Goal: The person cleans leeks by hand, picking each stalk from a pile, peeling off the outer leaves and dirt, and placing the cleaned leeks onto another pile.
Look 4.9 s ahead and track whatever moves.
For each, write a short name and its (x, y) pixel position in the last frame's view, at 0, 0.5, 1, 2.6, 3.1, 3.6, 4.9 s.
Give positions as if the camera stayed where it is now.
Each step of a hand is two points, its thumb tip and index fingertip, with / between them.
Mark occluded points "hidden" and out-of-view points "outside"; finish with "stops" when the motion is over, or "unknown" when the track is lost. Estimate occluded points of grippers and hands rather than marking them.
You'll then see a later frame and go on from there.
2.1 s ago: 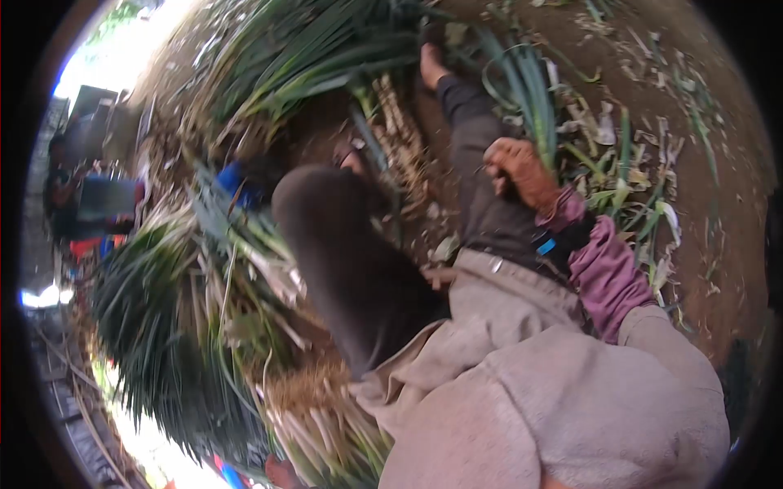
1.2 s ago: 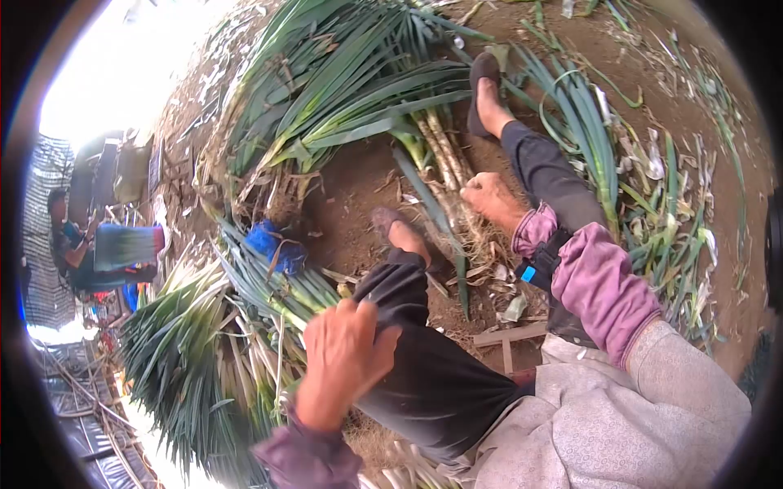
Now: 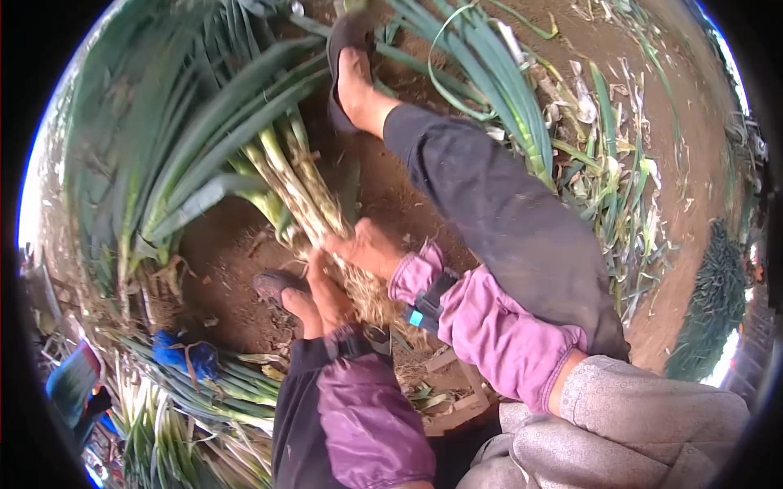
bunch of unpeeled leeks: (279, 165) (383, 342) (670, 344) (701, 405) stops
long white-stemmed leek: hidden hidden hidden hidden (632, 425) (640, 424) (652, 411)
left hand: (312, 251)/(324, 240) (484, 443)/(478, 389) (676, 381)/(674, 350) unknown
right hand: (321, 241)/(348, 250) outside/(518, 440) (680, 336)/(675, 321) unknown

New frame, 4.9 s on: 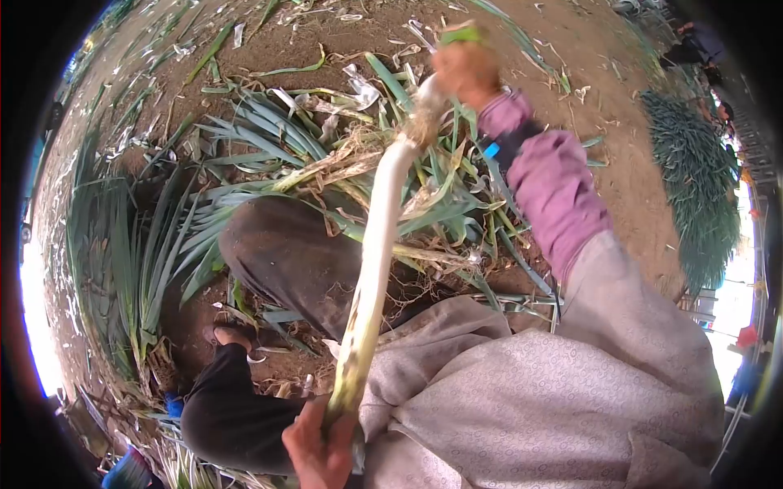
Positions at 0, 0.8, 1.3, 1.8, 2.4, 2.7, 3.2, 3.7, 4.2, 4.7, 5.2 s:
long white-stemmed leek: (365, 318) (298, 340) (226, 338) (325, 343) (252, 335) (241, 347) (246, 333) (212, 334) (240, 314) (174, 371) (188, 356)
left hand: (343, 425)/(331, 408) (331, 435)/(310, 396) (283, 414)/(267, 398) (340, 456)/(332, 440) (301, 427)/(283, 400) (279, 468)/(286, 425) (314, 417)/(300, 404) (265, 394)/(265, 392) (293, 405)/(282, 390) (225, 409)/(232, 412) (259, 422)/(254, 415)
right hand: (441, 57)/(455, 55) (253, 215)/(245, 248) (307, 308)/(323, 333) outside (256, 352)/(265, 354) (248, 369)/(229, 386) (260, 374)/(278, 387) (278, 328)/(311, 333) (265, 372)/(276, 364) (562, 57)/(544, 47) (454, 105)/(469, 89)

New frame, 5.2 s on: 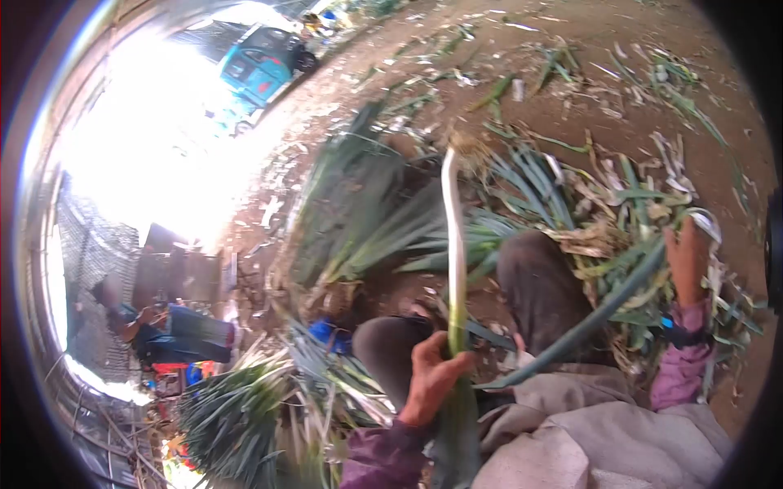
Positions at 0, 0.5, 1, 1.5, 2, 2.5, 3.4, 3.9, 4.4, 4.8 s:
long white-stemmed leek: (458, 287) (488, 271) (500, 284) (475, 321) (403, 298) (458, 313) (498, 297) (491, 296) (482, 310) (496, 331)
left hand: (467, 355)/(465, 350) (495, 349)/(496, 336) (485, 381)/(501, 367) (437, 430)/(463, 413) (427, 363)/(429, 349) (456, 385)/(473, 373) (477, 365)/(462, 346) (453, 362)/(443, 348) (450, 369)/(440, 352) (446, 395)/(438, 383)
right hand: (673, 227)/(684, 218) (495, 311)/(511, 302) (517, 310)/(520, 303) (680, 219)/(680, 212) (594, 269)/(596, 271) (468, 357)/(453, 346) (483, 344)/(471, 320) (509, 317)/(484, 337) (520, 283)/(507, 304) (575, 177)/(573, 166)

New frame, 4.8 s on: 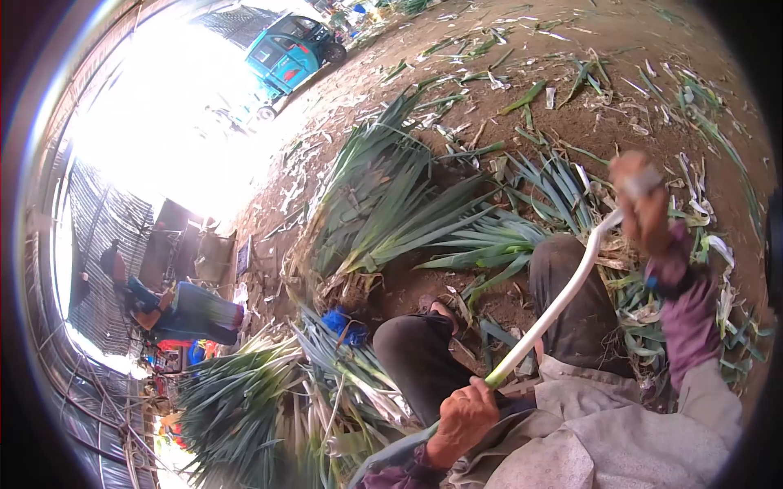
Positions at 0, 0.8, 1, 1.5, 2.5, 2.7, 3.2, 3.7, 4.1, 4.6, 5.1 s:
long white-stemmed leek: (538, 330) (502, 343) (498, 352) (499, 369) (513, 362) (512, 361) (519, 366) (520, 383) (524, 387) (522, 388) (538, 380)
left hand: (474, 394)/(468, 382) (467, 416)/(455, 398) (463, 424)/(451, 409) (469, 437)/(448, 423) (462, 435)/(454, 420) (465, 440)/(458, 421) (479, 469)/(482, 452) (475, 464)/(485, 449) (463, 468)/(478, 476) (472, 469)/(482, 457) (496, 463)/(503, 438)
right hand: (624, 187)/(622, 176) (538, 258)/(548, 266) (533, 262)/(538, 267) (542, 257)/(534, 263) (559, 267)/(552, 259) (561, 266)/(554, 255) (565, 263)/(558, 253) (571, 277)/(562, 271) (572, 293)/(555, 269) (581, 290)/(559, 269) (592, 248)/(581, 230)

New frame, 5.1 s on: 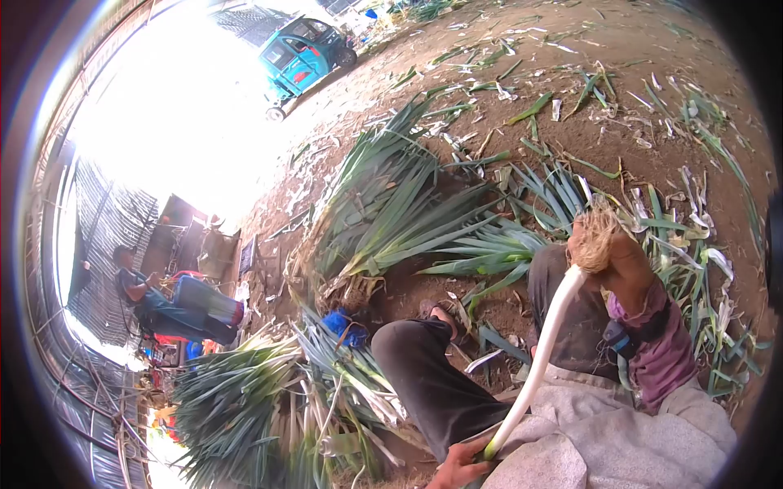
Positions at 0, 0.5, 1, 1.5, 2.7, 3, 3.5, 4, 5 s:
long white-stemmed leek: (532, 381) (413, 380) (394, 464) outside hidden hidden hidden hidden hidden
long white-stemmed leek: hidden hidden hidden hidden (570, 248) (564, 255) (566, 254) (603, 171) (598, 253)
left hand: (489, 464)/(497, 440) (416, 453)/(411, 445) outside outside (421, 320)/(407, 316) (412, 325)/(402, 317) (424, 323)/(412, 315) (438, 322)/(428, 314) (562, 284)/(564, 255)
right hand: (587, 253)/(577, 236) (588, 234)/(591, 223) (561, 286)/(568, 257) (557, 285)/(560, 259) (602, 268)/(603, 256) (594, 271)/(595, 264) (640, 249)/(640, 243) (734, 156)/(732, 147) (702, 226)/(702, 204)

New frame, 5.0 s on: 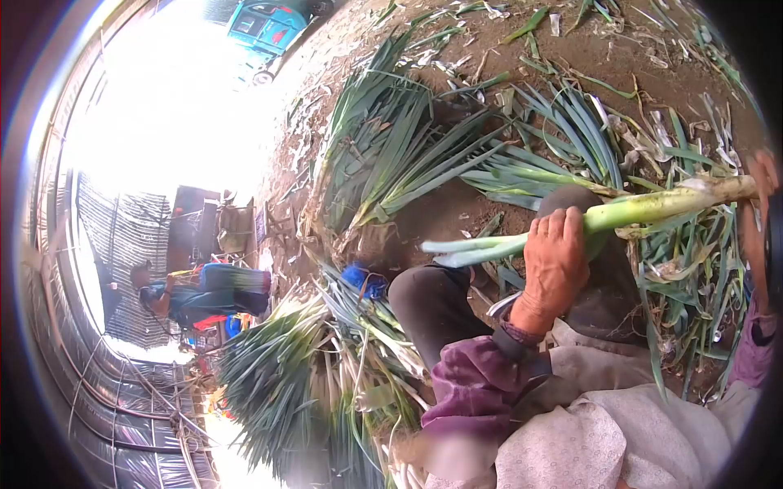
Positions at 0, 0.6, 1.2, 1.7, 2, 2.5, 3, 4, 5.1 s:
long white-stemmed leek: (618, 214) (674, 212) (549, 257) (540, 244) (594, 283) (597, 310) (555, 325) (522, 293) (558, 307)
left hand: (575, 244)/(576, 209) (616, 251)/(612, 233) (472, 270)/(452, 247) (504, 313)/(492, 306) (552, 363)/(535, 341) (554, 375)/(541, 358) (524, 408)/(531, 390) (527, 364)/(526, 350) (533, 385)/(523, 380)
right hand: (748, 203)/(752, 175) (675, 242)/(669, 222) (736, 236)/(737, 235) (675, 232)/(664, 219) (602, 262)/(589, 260) (596, 296)/(588, 292) (548, 332)/(545, 320) (514, 347)/(518, 350) (729, 143)/(729, 151)

